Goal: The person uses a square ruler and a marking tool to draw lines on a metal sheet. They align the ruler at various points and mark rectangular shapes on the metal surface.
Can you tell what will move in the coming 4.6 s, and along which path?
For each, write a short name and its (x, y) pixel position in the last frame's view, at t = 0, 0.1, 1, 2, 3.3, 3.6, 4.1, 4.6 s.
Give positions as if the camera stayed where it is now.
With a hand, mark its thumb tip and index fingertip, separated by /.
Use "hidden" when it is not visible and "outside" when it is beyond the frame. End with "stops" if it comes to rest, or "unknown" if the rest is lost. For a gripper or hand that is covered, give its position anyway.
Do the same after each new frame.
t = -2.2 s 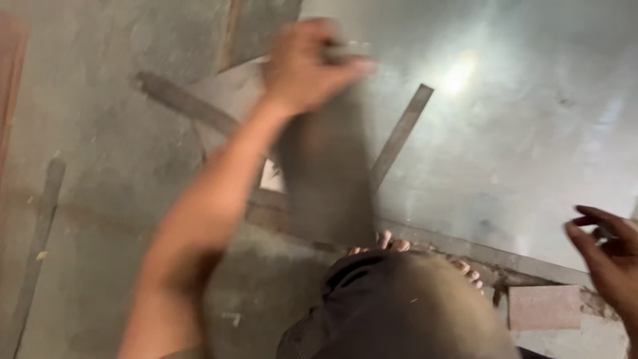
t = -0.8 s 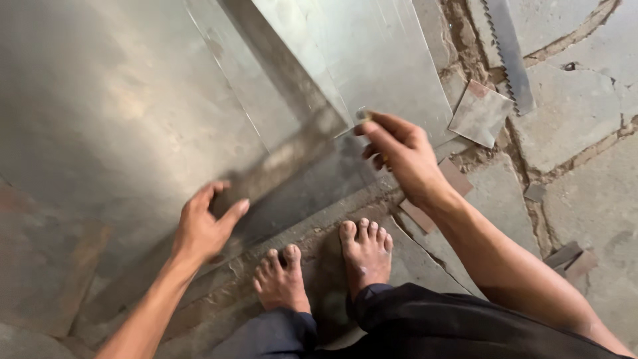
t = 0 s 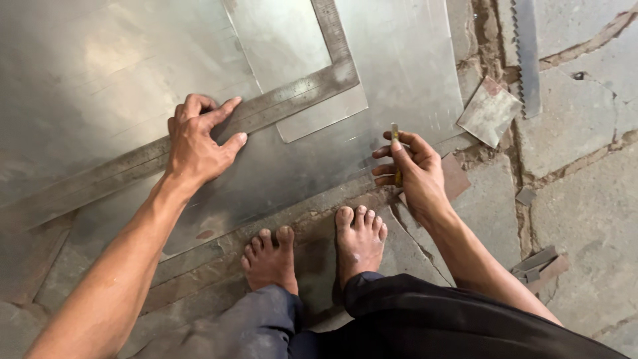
steel L-shaped square ruler: (244, 118) (249, 116) (253, 121) (264, 120) (269, 125) stops
thin metal marking tool: (396, 150) (395, 150) (387, 147) (298, 137) (323, 124) (344, 162) (346, 116) (345, 116)
left hand: (245, 139)/(237, 103) (248, 139)/(238, 105) (250, 142)/(241, 110) (249, 131)/(271, 92) (255, 140)/(274, 96) (256, 135)/(274, 93) (257, 141)/(272, 100) (258, 140)/(273, 100)
right hand: (396, 141)/(386, 135) (396, 141)/(386, 135) (384, 147)/(375, 139) (302, 143)/(301, 133) (325, 127)/(322, 120) (342, 157)/(338, 154) (347, 120)/(348, 109) (344, 119)/(344, 105)

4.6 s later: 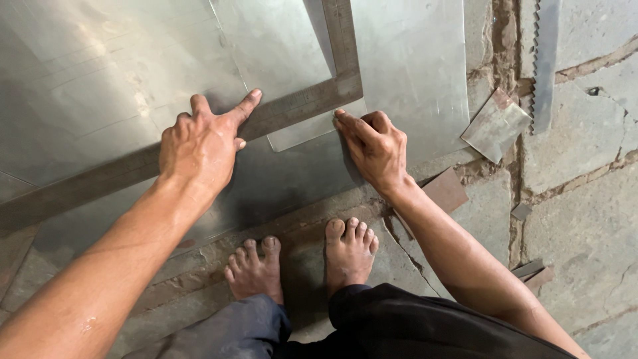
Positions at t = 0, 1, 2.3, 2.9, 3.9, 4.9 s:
steel L-shaped square ruler: (249, 123) (192, 43) (236, 98) (242, 99) stops
small rectangular metal sheet: (286, 52) (290, 43) (299, 103) stops
thin metal marking tool: (339, 119) hidden (335, 96) hidden (309, 103) (287, 109)
left hand: (241, 143)/(258, 97) (195, 76)/(175, 36) (243, 119)/(243, 72) (244, 121)/(244, 73) (249, 119)/(250, 73) (249, 115)/(249, 68)
right hand: (337, 122)/(338, 107) (277, 119)/(323, 34) (331, 94)/(331, 79) (335, 111)/(339, 110) (309, 106)/(309, 96) (316, 87)/(323, 92)

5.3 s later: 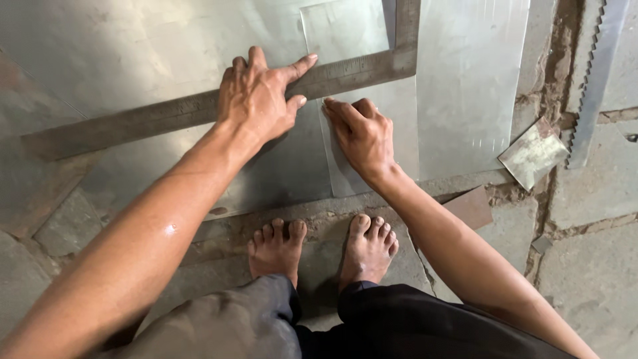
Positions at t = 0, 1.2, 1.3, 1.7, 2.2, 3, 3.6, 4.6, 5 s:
steel L-shaped square ruler: (301, 86) (234, 22) (301, 49) (342, 106) (322, 94) (324, 86) (321, 92) (326, 84) (333, 93)
small rectangular metal sheet: (361, 93) (388, 39) (383, 47) stops
thin metal marking tool: (328, 106) (396, 112) (404, 153) hidden hidden hidden hidden hidden hidden
left hand: (302, 105)/(311, 60) outside outside (362, 88)/(346, 105) outside outside outside outside outside
right hand: (329, 111)/(330, 101) (360, 141)/(386, 85) (370, 181)/(393, 128) (389, 258)/(415, 238) (371, 275)/(396, 267) (372, 275)/(398, 268) (376, 276)/(402, 269) (376, 270)/(401, 263) (402, 260)/(427, 245)

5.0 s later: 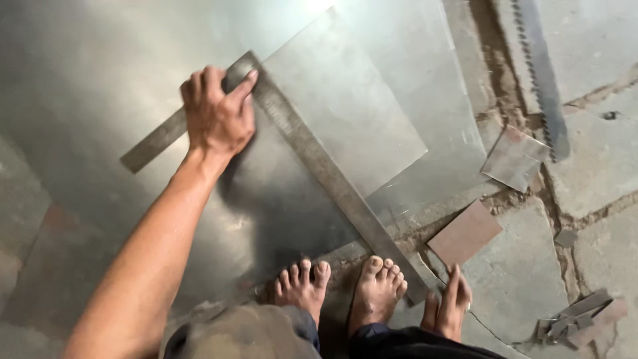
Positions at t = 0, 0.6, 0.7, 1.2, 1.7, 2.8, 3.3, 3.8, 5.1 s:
steel L-shaped square ruler: (314, 155) (317, 161) (318, 162) (310, 156) (302, 146) (320, 139) (321, 142) (320, 143) (331, 150)
reddish-brown rectangular plate: (465, 235) (465, 235) (465, 235) (465, 235) (510, 253) (503, 263) stops
left hand: (254, 94)/(255, 71) (279, 130)/(238, 65) (275, 133)/(237, 72) (284, 129)/(237, 70) (218, 97)/(223, 75) (245, 85)/(265, 61) (235, 91)/(254, 69) (232, 92)/(253, 70) (293, 109)/(263, 84)
right hand: (427, 286)/(446, 266) (297, 103)/(291, 82) (289, 101)/(273, 67) (401, 250)/(387, 211) (448, 262)/(475, 244) (415, 289)/(442, 273) (417, 290)/(443, 277) (416, 291)/(441, 277) (296, 78)/(280, 37)

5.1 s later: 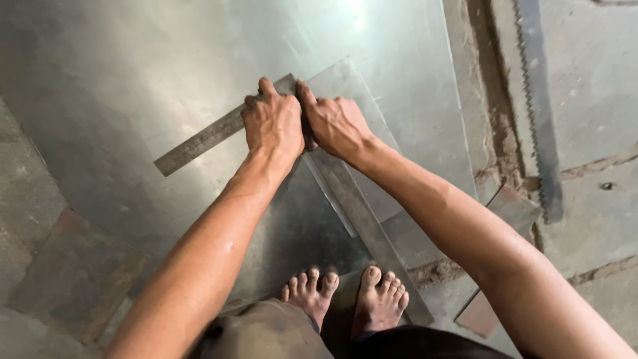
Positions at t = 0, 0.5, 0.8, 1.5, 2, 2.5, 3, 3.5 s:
steel L-shaped square ruler: (339, 184) (330, 170) (328, 162) (344, 152) (341, 153) (341, 157) (343, 162) (339, 155)
left hand: (307, 141)/(282, 116) (309, 146)/(272, 117) (275, 116)/(268, 96) (261, 84)/(275, 69) (273, 83)/(295, 62) (269, 81)/(291, 65) (266, 83)/(285, 69) (265, 84)/(287, 69)
right hand: (314, 113)/(303, 73) (386, 249)/(377, 210) (421, 286)/(430, 268) (423, 302)/(449, 291) (419, 315)/(445, 302) (413, 313)/(439, 301) (412, 312)/(438, 299) (419, 315)/(440, 300)

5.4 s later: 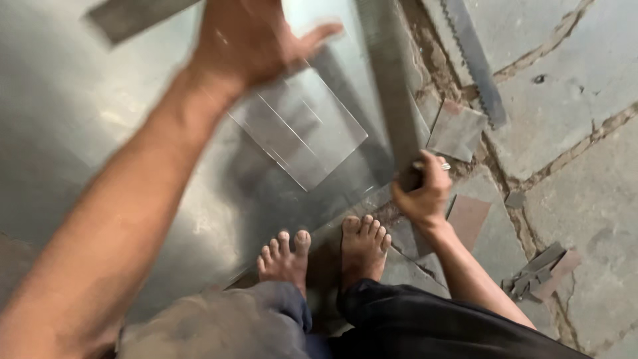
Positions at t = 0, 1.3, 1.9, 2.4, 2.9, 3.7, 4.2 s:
steel L-shaped square ruler: (384, 55) (226, 187) (230, 183) (237, 184) (229, 183) (224, 179) (228, 183)
thin metal marking tool: hidden (306, 158) (309, 157) (312, 160) (309, 156) (360, 107) (319, 68)
right hand: (394, 174)/(417, 146) (307, 182)/(305, 135) (305, 167)/(299, 133) (307, 167)/(301, 137) (305, 164)/(301, 132) (359, 115)/(351, 102) (332, 98)/(326, 65)

